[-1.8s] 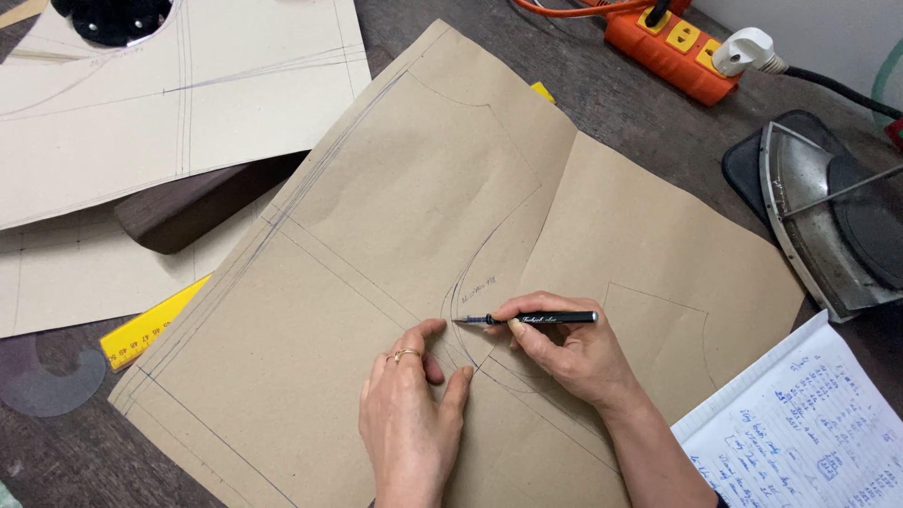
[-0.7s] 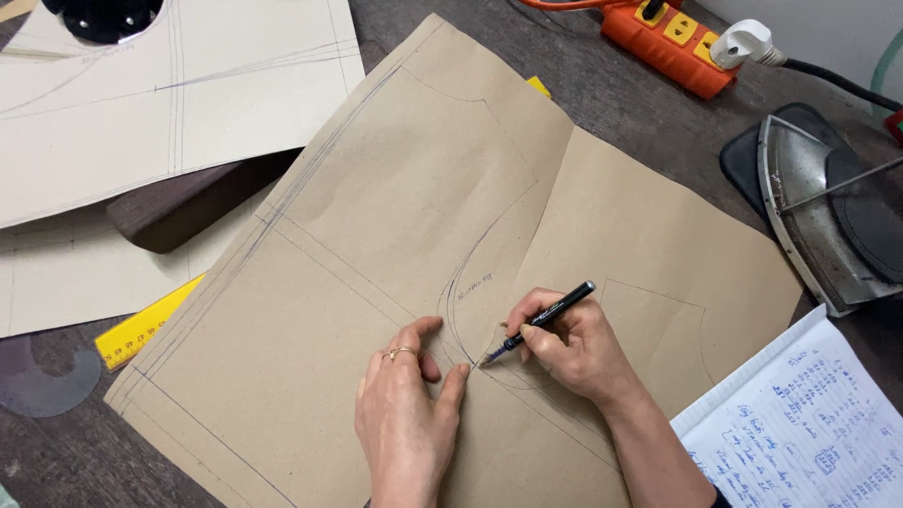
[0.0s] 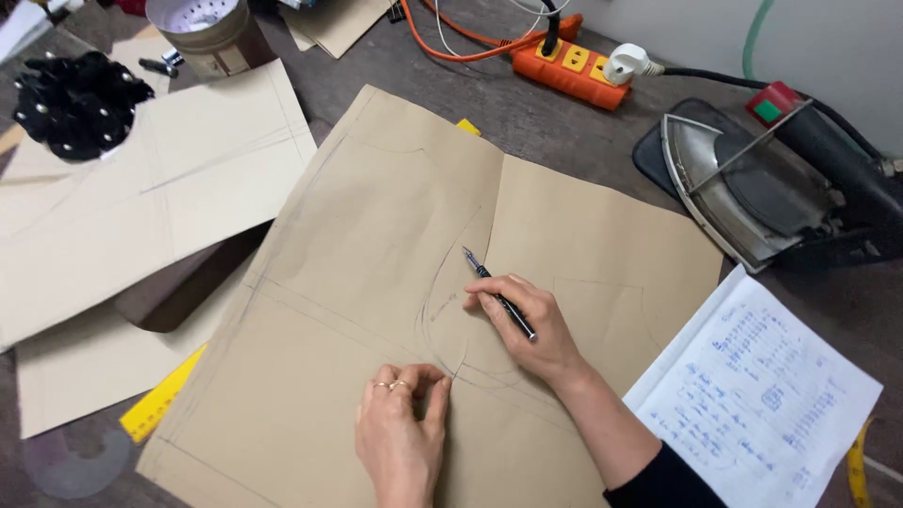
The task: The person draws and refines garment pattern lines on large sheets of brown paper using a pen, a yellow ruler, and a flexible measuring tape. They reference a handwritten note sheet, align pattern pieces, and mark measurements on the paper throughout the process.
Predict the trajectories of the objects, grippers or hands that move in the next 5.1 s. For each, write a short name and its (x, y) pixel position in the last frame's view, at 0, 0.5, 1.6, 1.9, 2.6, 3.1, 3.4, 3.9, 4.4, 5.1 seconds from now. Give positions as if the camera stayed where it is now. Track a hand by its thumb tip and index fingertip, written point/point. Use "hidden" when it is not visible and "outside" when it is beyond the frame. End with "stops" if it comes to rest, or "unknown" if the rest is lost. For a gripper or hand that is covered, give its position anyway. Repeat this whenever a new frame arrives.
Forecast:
black pen: (499, 294) (495, 300) (443, 444) (436, 446) stops
left hand: (444, 382)/(441, 384) (421, 398)/(438, 378) (393, 414)/(429, 370) stops
right hand: (483, 298)/(468, 294) (476, 300)/(462, 294) (431, 433)/(443, 397) (432, 432)/(430, 403) stops

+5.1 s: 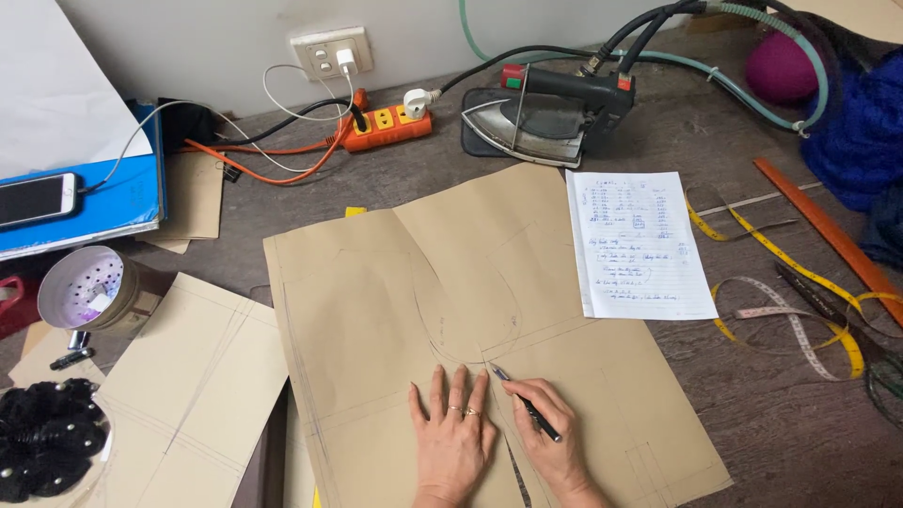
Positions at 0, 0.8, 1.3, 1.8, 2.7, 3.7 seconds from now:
black pen: (525, 402) (526, 403) (526, 403) (525, 403) (524, 403) (502, 386)
right hand: (519, 395)/(505, 386) (519, 396)/(505, 389) (519, 396)/(505, 389) (518, 396)/(505, 389) (517, 396)/(504, 387) (496, 391)/(480, 373)

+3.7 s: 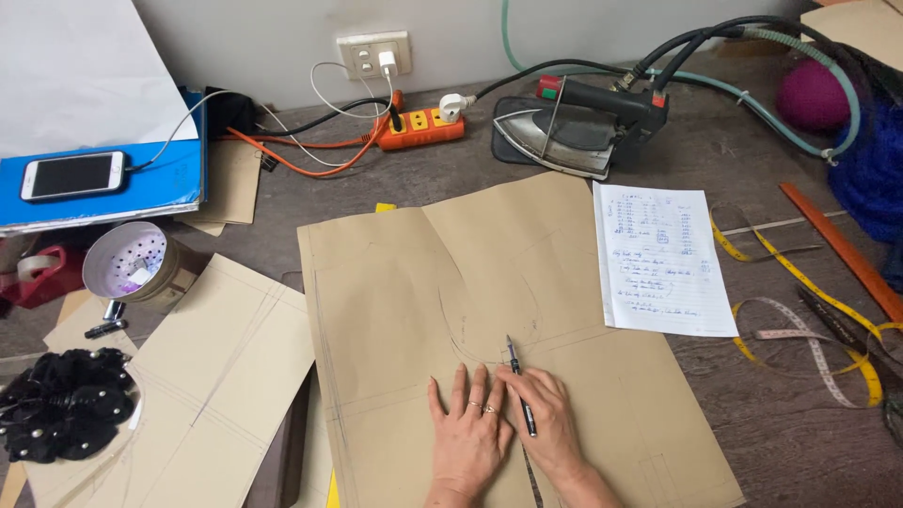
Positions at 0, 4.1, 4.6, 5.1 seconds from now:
yellow ruler: (385, 207) (385, 207) (385, 207) (331, 507)
right hand: (514, 391)/(500, 373) (512, 406)/(504, 396) stops

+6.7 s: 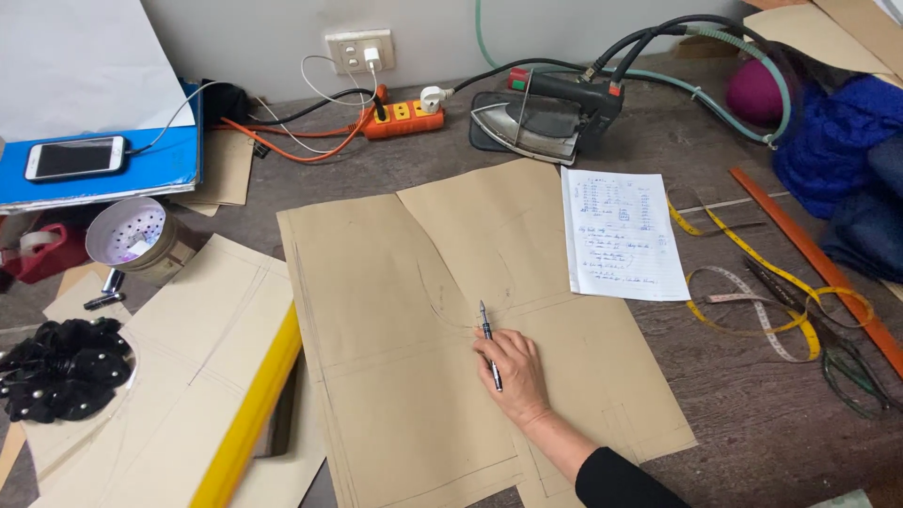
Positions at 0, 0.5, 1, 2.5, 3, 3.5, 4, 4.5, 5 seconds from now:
black pen: (491, 346) (496, 340) (554, 347) (585, 312) (594, 315) (598, 315) stops
yellow ruler: hidden hidden (498, 325) (588, 326) (597, 326) (597, 333) (601, 339) stops
right hand: (485, 358)/(475, 351) (479, 352)/(476, 345) (532, 350)/(534, 320) (591, 349)/(576, 321) (583, 353)/(587, 323) (577, 354)/(589, 324) stops

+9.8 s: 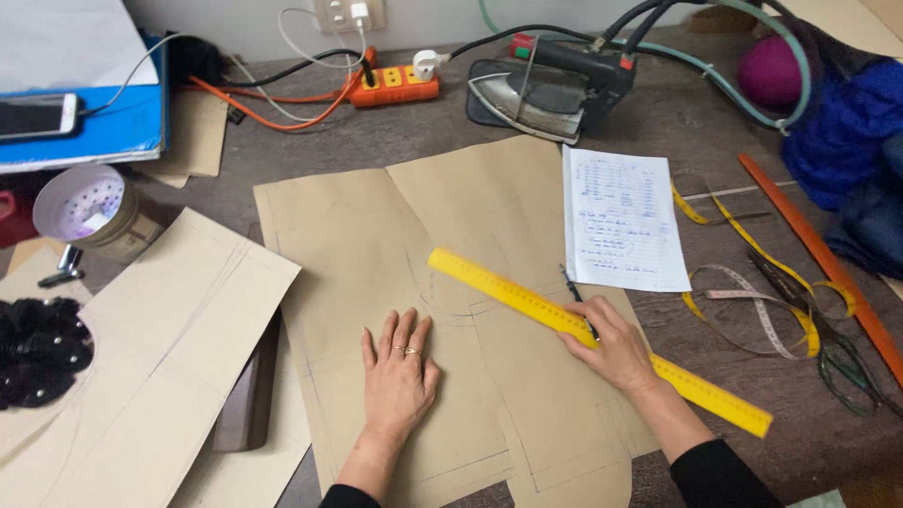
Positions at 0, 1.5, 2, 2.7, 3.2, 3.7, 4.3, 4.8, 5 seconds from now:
black pen: (580, 302) (603, 324) (609, 319) (610, 319) (610, 319) (605, 313) (583, 318) stops
yellow ruler: (595, 340) (605, 370) (612, 368) (611, 364) (612, 364) (610, 364) (601, 348) stops
yellow and white measuring tape: (758, 289) (758, 289) (758, 289) (758, 289) (758, 289) (758, 289) (758, 289) (786, 252) (762, 255)
left hand: (428, 363)/(427, 319) (382, 380)/(386, 341) (379, 378)/(385, 341) (379, 377)/(385, 340) (382, 378)/(386, 341) (387, 381)/(388, 341) (507, 441)/(503, 415) (538, 447)/(541, 410) (546, 444)/(550, 407)
right hand: (562, 333)/(568, 308) (571, 352)/(588, 331) (578, 341)/(593, 322) (591, 335)/(594, 321) (593, 335)/(596, 321) (595, 335)/(597, 319) (782, 299)/(787, 278) (822, 255)/(815, 245) (776, 275)/(788, 271)

